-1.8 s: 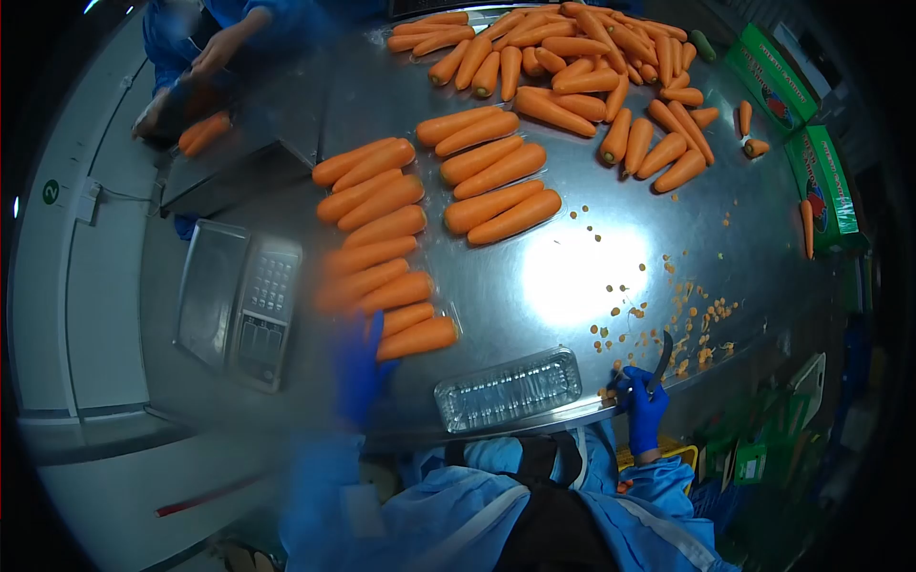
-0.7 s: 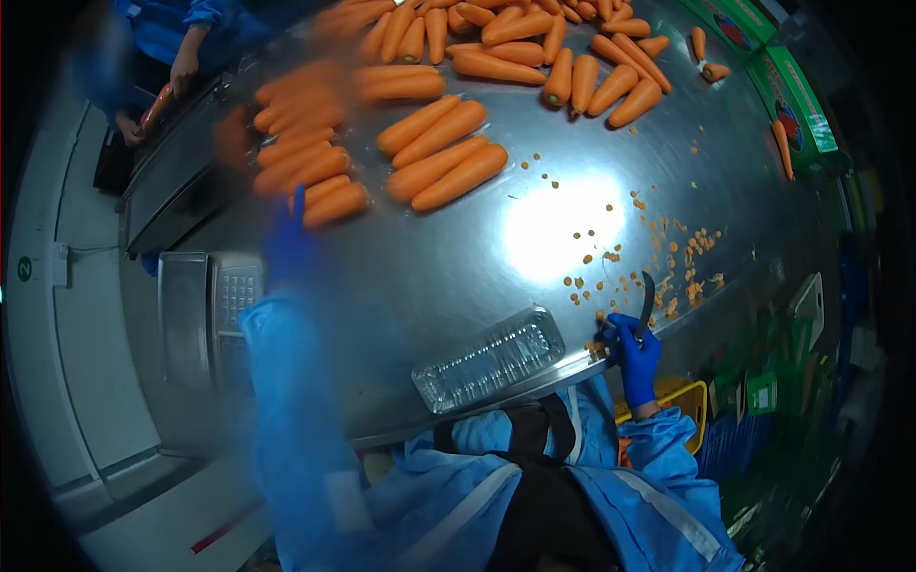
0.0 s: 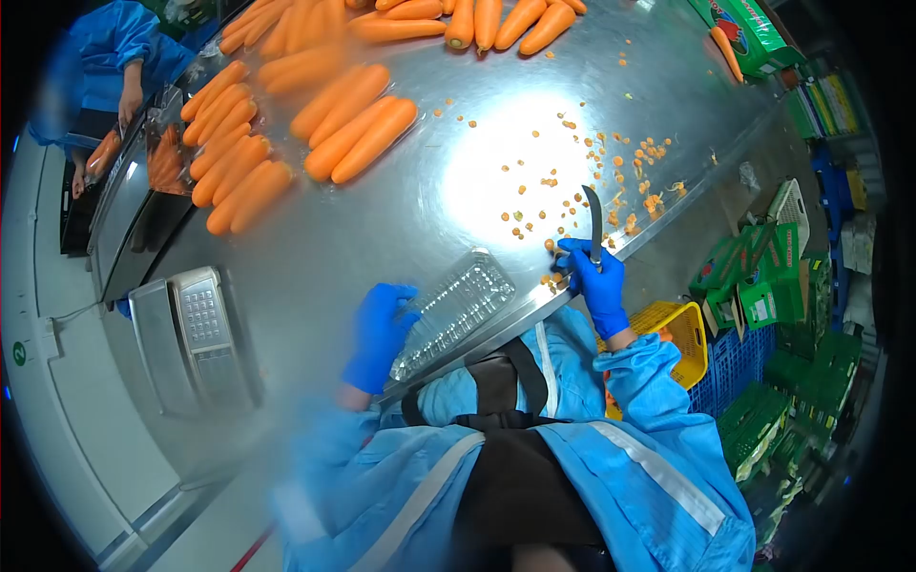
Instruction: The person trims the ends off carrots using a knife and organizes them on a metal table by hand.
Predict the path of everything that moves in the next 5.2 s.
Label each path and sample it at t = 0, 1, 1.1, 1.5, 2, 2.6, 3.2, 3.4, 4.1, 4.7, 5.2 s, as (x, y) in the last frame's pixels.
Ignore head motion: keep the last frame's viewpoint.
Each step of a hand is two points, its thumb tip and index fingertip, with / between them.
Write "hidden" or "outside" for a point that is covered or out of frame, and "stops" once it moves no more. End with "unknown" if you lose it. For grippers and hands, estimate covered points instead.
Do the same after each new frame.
curved knife: (595, 229) (596, 232) (596, 233) (595, 234) (592, 236) (575, 237) (564, 274) (555, 265) (611, 187) (655, 396) (680, 290)
clear plastic tray: (448, 310) (412, 271) (399, 262) (314, 233) (302, 253) stops
clear plastic tray: hidden (419, 281) (412, 274) (385, 264) stops
pair of thick carrots: (534, 24) (534, 24) (534, 24) (534, 24) (534, 24) (534, 24) (544, 21) (543, 30) (559, 164) (715, 365) hidden
left hand: (422, 316)/(412, 293) (375, 285)/(374, 269) (361, 274)/(364, 264) (291, 245)/(295, 244) (350, 260)/(349, 240) (449, 77)/(439, 58) (551, 49)/(522, 0) (565, 53)/(534, 24) (581, 211)/(567, 170) (650, 424)/(674, 401) (656, 241)/(668, 223)
right hand: (574, 250)/(567, 243) (576, 251)/(567, 242) (576, 251)/(567, 243) (575, 252)/(567, 244) (576, 252)/(567, 245) (569, 249)/(561, 248) (576, 280)/(561, 263) (572, 281)/(560, 262) (587, 220)/(607, 184) (686, 391)/(677, 377) (661, 298)/(658, 287)

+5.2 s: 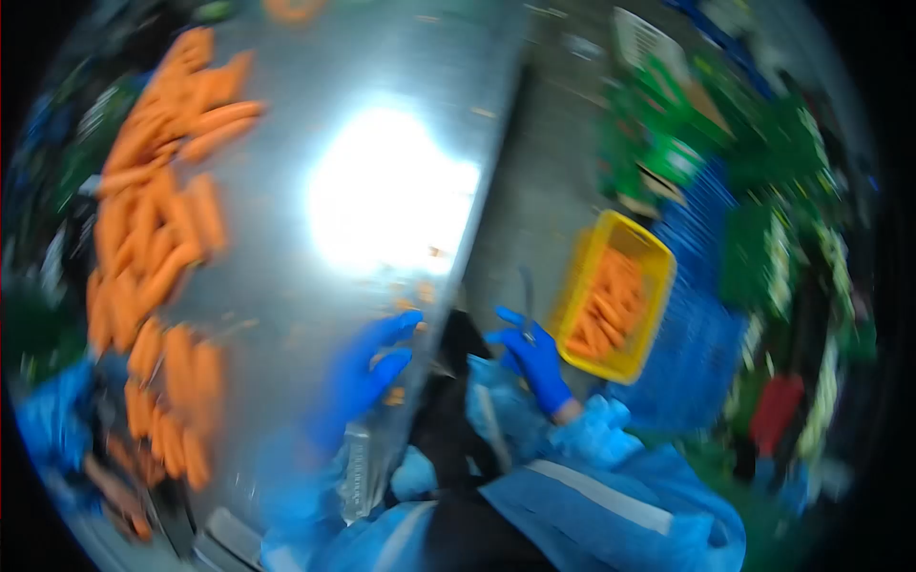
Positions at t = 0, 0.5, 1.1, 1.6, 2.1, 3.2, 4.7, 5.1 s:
curved knife: (528, 303) (390, 281) (378, 285) (331, 362) (317, 450) (339, 470) (297, 455) (361, 341)
pair of carrots: (196, 217) (196, 217) (207, 225) (309, 403) (327, 469) (306, 437) (290, 447) (295, 443)
left hand: (405, 357)/(411, 318) (193, 224)/(169, 223) (222, 220)/(190, 214) (341, 434)/(280, 360) (360, 501)/(291, 427) (256, 446)/(289, 414) (246, 464)/(260, 421) (252, 462)/(270, 413)
right hand: (506, 336)/(502, 317) (384, 306)/(377, 292) (380, 307)/(374, 292) (360, 360)/(350, 343) (354, 440)/(338, 428) (348, 424)/(340, 418) (311, 491)/(274, 456) (338, 423)/(336, 395)

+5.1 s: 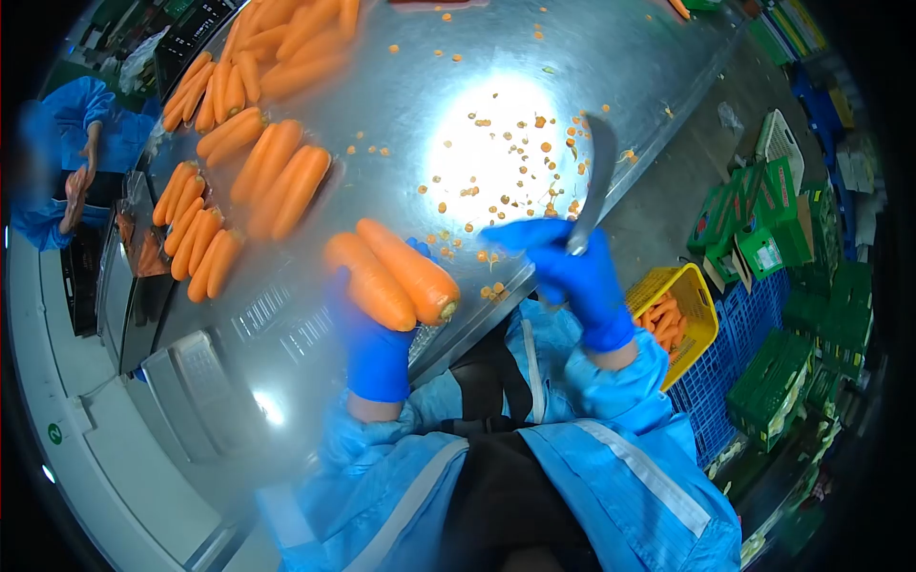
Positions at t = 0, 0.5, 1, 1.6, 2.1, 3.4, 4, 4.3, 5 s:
curved knife: (597, 186) (502, 241) (503, 234) (521, 232) (524, 229) (523, 236) (518, 235) (514, 241) (512, 259)
clear plastic tray: (263, 310) (263, 310) (263, 310) (265, 306) (252, 309) (224, 318) (232, 307) stops
clear plastic tray: (315, 332) (315, 332) (315, 332) (315, 332) (315, 332) (315, 332) (315, 332) (340, 300) (316, 266)
pair of carrots: (391, 276) (317, 280) (262, 302) (270, 303) (255, 307) (226, 316) (231, 306) stops
left hand: (335, 269)/(380, 233) (300, 296)/(314, 243) (277, 327)/(253, 269) (243, 325)/(219, 306) (273, 322)/(247, 292) (258, 328)/(215, 312) (307, 292)/(289, 264) (315, 281)/(310, 264) (297, 237)/(287, 210)
right hand: (518, 253)/(513, 231) (500, 258)/(496, 232) (499, 260)/(495, 250) (503, 258)/(497, 248) (505, 258)/(499, 247) (508, 259)/(504, 251) (503, 262)/(500, 253) (503, 263)/(499, 251) (502, 267)/(500, 262)

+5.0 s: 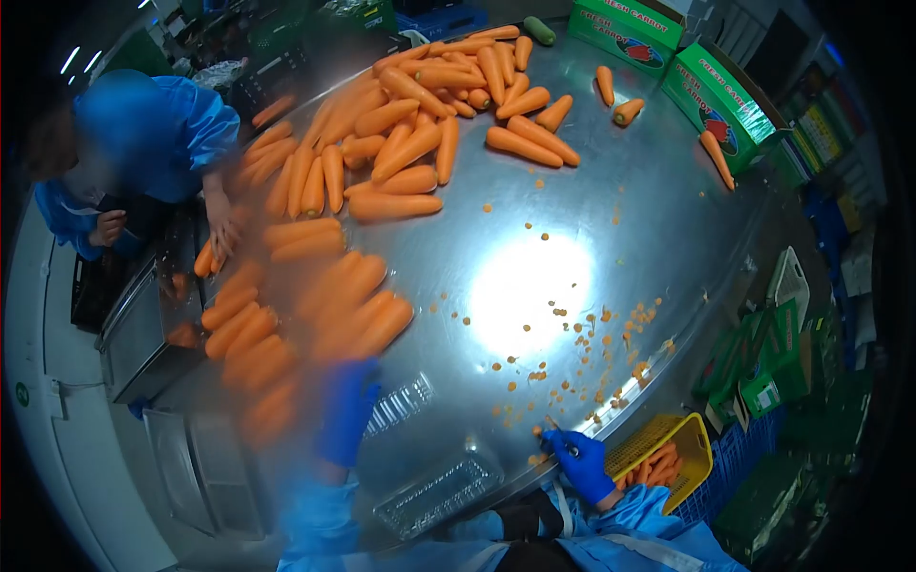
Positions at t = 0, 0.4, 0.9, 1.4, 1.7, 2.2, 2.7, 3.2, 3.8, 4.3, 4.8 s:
curved knife: (563, 436) (569, 380) (554, 162) (539, 161) (575, 181) (569, 329) (533, 415) (545, 457) (562, 436) (555, 448) (610, 371)
carrot: (395, 207) (395, 207) (398, 204) (391, 220) (396, 216) (489, 383) (519, 467) (528, 430) (541, 435) (547, 441) (455, 450)
carrot: (522, 147) (522, 147) (522, 147) (517, 156) (562, 183) (566, 402) (521, 429) (532, 460) (539, 468) (543, 473) (498, 435)
left hand: (376, 388)/(372, 362) (410, 243)/(408, 204) (416, 239)/(423, 195) (414, 240)/(419, 208) (421, 230)/(419, 201) (486, 360)/(490, 343) (546, 456)/(515, 393) (548, 463)/(534, 410) (560, 472)/(546, 416) (557, 482)/(553, 420) (430, 435)/(457, 369)
right hand: (553, 443)/(551, 437) (561, 390)/(555, 382) (553, 178)/(559, 158) (545, 181)/(550, 164) (583, 202)/(588, 179) (572, 368)/(569, 353) (526, 439)/(537, 422) (578, 448)/(585, 439) (584, 436)/(591, 428) (589, 442)/(592, 429) (589, 405)/(583, 390)

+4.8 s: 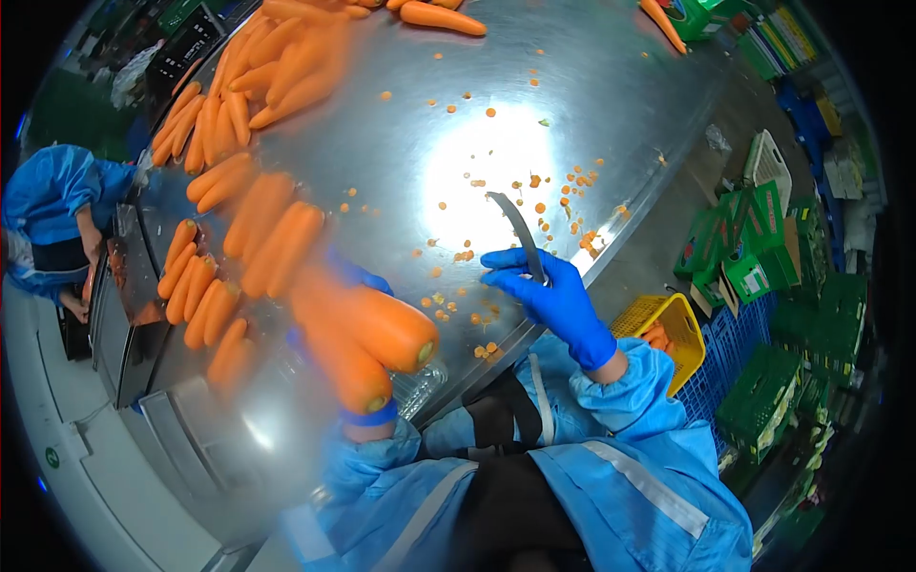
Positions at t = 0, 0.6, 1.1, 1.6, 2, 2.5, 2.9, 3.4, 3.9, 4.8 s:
curved knife: (522, 236) (427, 264) (334, 271) (508, 268) (504, 296) (508, 295) (515, 291) stops
clear plastic tray: hidden hidden (308, 331) (311, 352) (264, 394) stops
carrot: (339, 347) (295, 364) (297, 320) (296, 346) (254, 387) stops
carrot: (386, 325) (360, 311) (315, 330) (318, 353) (272, 393) stops
left hand: (299, 332)/(331, 258) (266, 349)/(261, 321) (324, 332)/(295, 301) (335, 373)/(287, 332) (287, 403)/(247, 376) (365, 417)/(352, 392) (362, 412)/(352, 397) stops
right hand: (499, 280)/(494, 263) (395, 334)/(400, 274) (335, 313)/(334, 284) (490, 308)/(485, 295) (496, 325)/(487, 313) (499, 325)/(493, 312) (503, 319)/(496, 307) stops

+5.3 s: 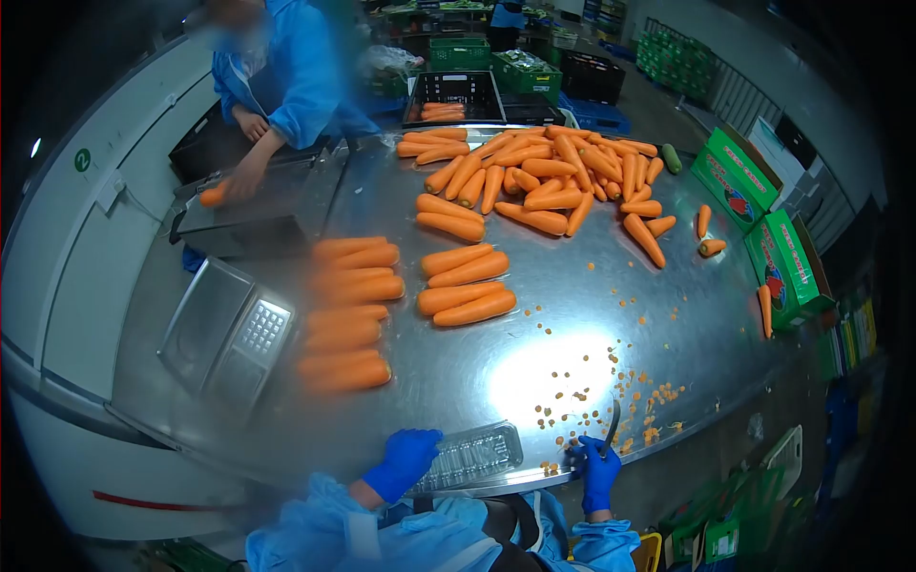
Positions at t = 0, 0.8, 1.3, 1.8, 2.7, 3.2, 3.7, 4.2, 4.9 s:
clear plastic tray: (462, 455) (466, 457) (463, 460) (473, 451) (476, 396) (476, 396) (476, 396) (480, 398) (470, 339)
clear plastic tray: hidden hidden hidden (468, 456) (472, 403) stops
tray with two large carrots: (467, 303) (467, 303) (467, 303) (467, 303) (467, 303) (468, 284) stops
left hand: (437, 451)/(439, 440) (439, 451)/(445, 436) (431, 447)/(435, 432) (435, 442)/(434, 436) (474, 347)/(480, 315) (475, 311)/(485, 270) (484, 347)/(486, 317) (465, 383)/(474, 368) (452, 328)/(452, 319)

